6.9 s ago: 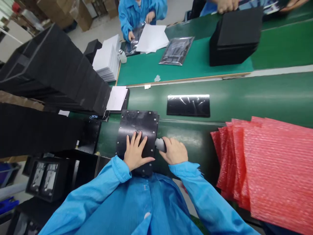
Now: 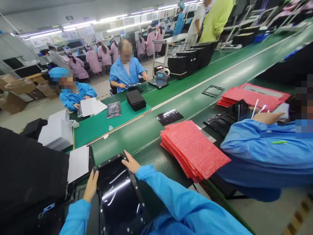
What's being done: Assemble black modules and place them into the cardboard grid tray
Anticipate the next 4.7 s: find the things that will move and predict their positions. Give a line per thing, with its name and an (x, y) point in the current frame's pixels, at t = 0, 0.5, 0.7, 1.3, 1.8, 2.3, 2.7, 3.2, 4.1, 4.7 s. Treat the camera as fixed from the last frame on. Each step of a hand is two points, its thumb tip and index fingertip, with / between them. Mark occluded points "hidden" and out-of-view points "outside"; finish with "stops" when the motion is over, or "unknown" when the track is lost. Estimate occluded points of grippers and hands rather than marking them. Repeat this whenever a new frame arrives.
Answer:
stack of black fixtures with glossy screen: (119, 195) (123, 203) (122, 197) (127, 192) (129, 189) (120, 192) (126, 169) stops
black studded plate with grey inset: (83, 199) (83, 199) (83, 199) (83, 199) (94, 214) (82, 216) (108, 207) (118, 192) (106, 203) hidden
black studded cover plate: hidden outside outside outside outside outside outside outside outside (121, 197)
left hand: (98, 176)/(98, 171) (113, 189)/(110, 180) outside/(129, 225) (111, 228)/(111, 213) (97, 229)/(91, 220) (87, 234)/(90, 219) outside/(135, 210) (145, 223)/(137, 200) outside (100, 196)/(101, 186)
right hand: (124, 167)/(123, 156) (121, 158)/(120, 154) (121, 160)/(118, 155) (123, 166)/(119, 165) (146, 226)/(131, 212) outside/(121, 218) (126, 194)/(127, 192) (145, 182)/(146, 174) outside/(98, 232) (134, 191)/(136, 176)

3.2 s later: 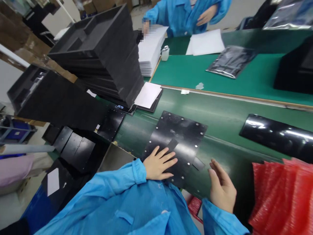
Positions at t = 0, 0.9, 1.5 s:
black studded plate with grey inset: (175, 145) (161, 141) hidden
black studded cover plate: (111, 124) (120, 135) (170, 148)
left hand: (173, 178)/(178, 162) (113, 128)/(114, 132) (158, 132)/(158, 124)
right hand: (207, 168)/(208, 160) (139, 151)/(143, 145) (186, 158)/(195, 151)

